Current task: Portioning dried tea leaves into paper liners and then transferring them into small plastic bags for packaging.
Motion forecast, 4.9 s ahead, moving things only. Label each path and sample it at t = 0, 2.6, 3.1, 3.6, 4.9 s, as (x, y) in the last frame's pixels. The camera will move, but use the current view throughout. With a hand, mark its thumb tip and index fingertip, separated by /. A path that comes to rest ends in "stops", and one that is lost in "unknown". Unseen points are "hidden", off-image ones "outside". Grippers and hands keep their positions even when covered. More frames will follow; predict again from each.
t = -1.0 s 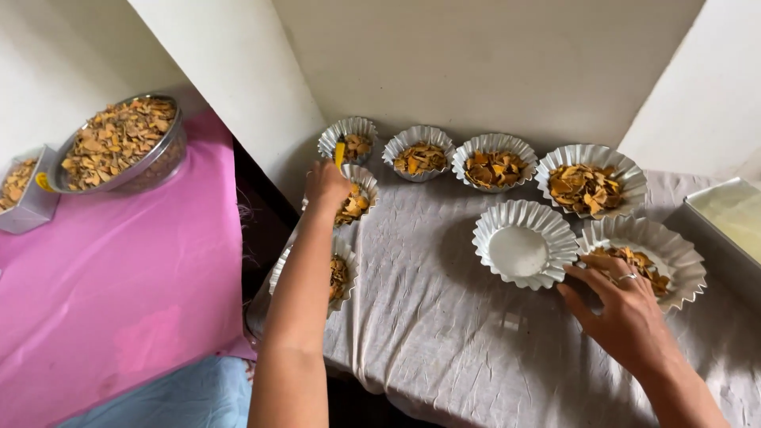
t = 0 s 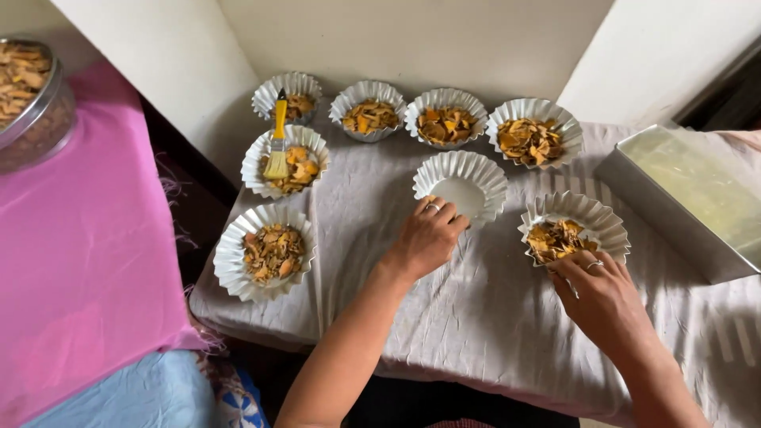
small fluted metal tin: (460, 188) (480, 187) stops
large fluted metal tin: (574, 233) (718, 352) stops
small clear plastic bag: hidden hidden hidden (618, 216) (530, 208)
portion of dried leaves: (559, 241) (474, 196) (471, 195) (450, 194) (450, 194)
left hand: (444, 224)/(457, 226) (505, 223)/(485, 209) (495, 233)/(486, 223) (546, 267)/(540, 196) (508, 231)/(516, 187)
right hand: (555, 279)/(553, 268) (757, 223)/outside unknown

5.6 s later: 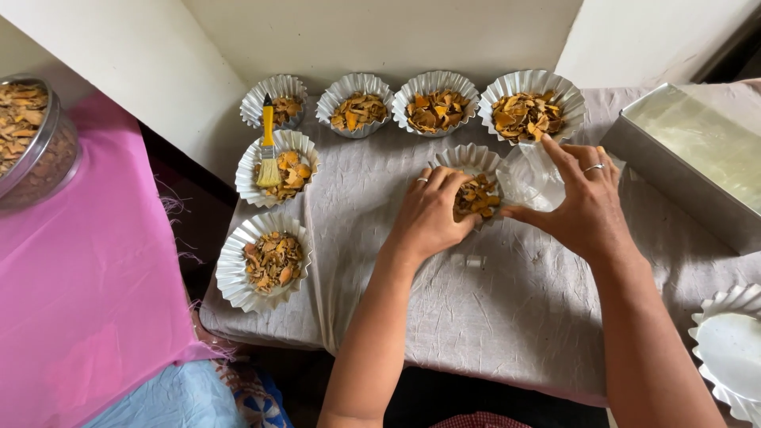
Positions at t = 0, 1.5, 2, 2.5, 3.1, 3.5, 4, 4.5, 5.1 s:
small clear plastic bag: (547, 178) (534, 180) (530, 180) (548, 160) (536, 178) (539, 177) (528, 179) (517, 180) (548, 165)
portion of dried leaves: (474, 196) (471, 190) (479, 189) (484, 196) (482, 196) (473, 189) (487, 175) (504, 184) (546, 171)
left hand: (479, 219)/(470, 178) (488, 192)/(485, 185) (491, 179)/(488, 151) (480, 198)/(478, 170) (468, 210)/(471, 200) (471, 183)/(469, 165) (502, 190)/(492, 153) (495, 173)/(506, 145) (438, 201)/(462, 177)
right hand: (508, 215)/(543, 136) (491, 218)/(511, 146) (485, 220)/(515, 145) (517, 186)/(569, 123) (501, 211)/(533, 140) (503, 210)/(534, 139) (491, 219)/(519, 143) (486, 217)/(521, 143) (515, 202)/(564, 124)

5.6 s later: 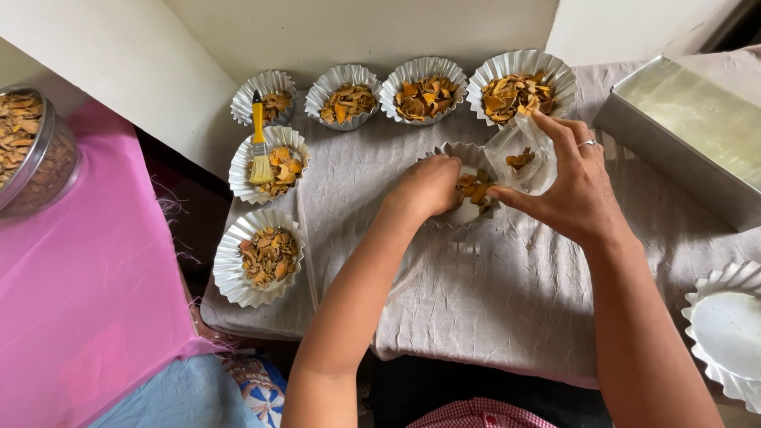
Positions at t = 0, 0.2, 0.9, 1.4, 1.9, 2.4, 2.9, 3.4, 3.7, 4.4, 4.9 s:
small clear plastic bag: (522, 157) (521, 159) (521, 162) (508, 164) (528, 146) (528, 145) (524, 149) (518, 154) (510, 160) (514, 157) (528, 144)
portion of dried leaves: (520, 159) (518, 162) (513, 166) (495, 172) (524, 147) (525, 148) (521, 153) (517, 157) (509, 160) (508, 157) (524, 146)
left hand: (448, 196)/(451, 187) (438, 198)/(442, 193) (447, 183)/(443, 177) (495, 157)/(485, 158) (460, 189)/(473, 171) (447, 208)/(461, 191) (440, 210)/(456, 194) (442, 194)/(449, 196) (445, 179)/(442, 182) (502, 121)/(507, 137) (452, 210)/(460, 208)
right hand: (496, 198)/(534, 115) (496, 198)/(532, 118) (494, 199)/(519, 122) (472, 199)/(512, 125) (493, 177)/(550, 110) (497, 180)/(545, 108) (494, 184)/(537, 110) (492, 191)/(531, 114) (486, 197)/(520, 119) (474, 188)/(526, 114) (491, 177)/(550, 106)

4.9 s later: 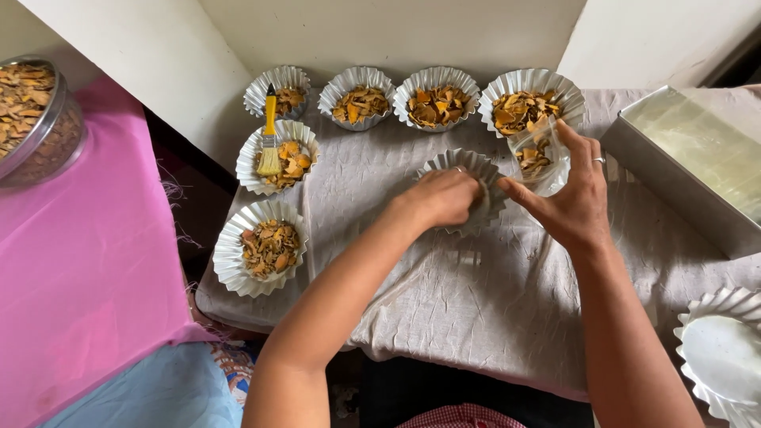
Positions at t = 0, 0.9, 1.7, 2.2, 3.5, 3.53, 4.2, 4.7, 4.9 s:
small clear plastic bag: (537, 157) (524, 165) (522, 165) (521, 164) (522, 162) (522, 163) (523, 166) (507, 129) (510, 127)
portion of dried leaves: (534, 158) (521, 167) (519, 164) (520, 165) (521, 164) (521, 164) (518, 168) (501, 143) (505, 138)
left hand: (457, 216)/(464, 214) (443, 208)/(450, 201) (513, 129)/(522, 138) (439, 214)/(456, 201) (454, 215)/(450, 206) (455, 213)/(447, 206) (529, 205)/(502, 181) (473, 146)/(482, 132) (470, 143)/(481, 130)
right hand: (499, 186)/(561, 122) (491, 196)/(544, 128) (490, 195)/(539, 127) (491, 194)/(535, 130) (490, 196)/(540, 128) (488, 197)/(542, 128) (494, 194)/(545, 131) (552, 154)/(548, 152) (554, 158)/(551, 151)

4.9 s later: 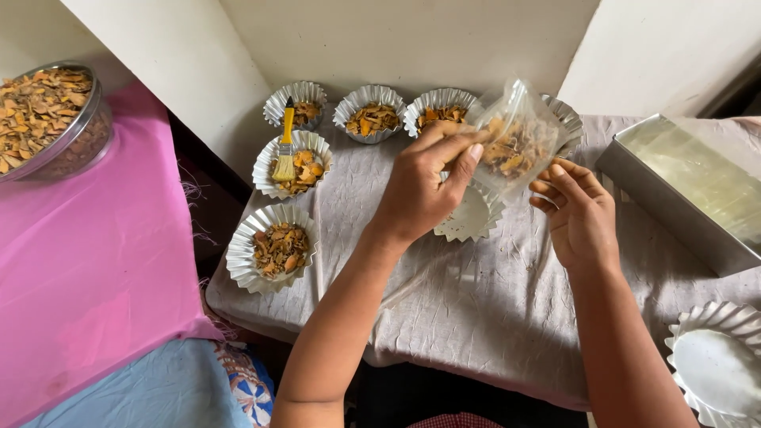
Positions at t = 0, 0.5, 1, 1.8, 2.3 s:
small clear plastic bag: (515, 139) (517, 140) (507, 148) (506, 232) (496, 249)
portion of dried leaves: (510, 149) (510, 153) (506, 161) (504, 247) (496, 264)
left hand: (479, 148)/(489, 138) (481, 149)/(490, 137) (480, 147)/(473, 152) (513, 195)/(508, 189) (488, 203)/(486, 222)
right hand: (555, 170)/(552, 164) (562, 167)/(559, 172) (565, 175)/(561, 183) (516, 186)/(510, 198) (506, 196)/(499, 209)

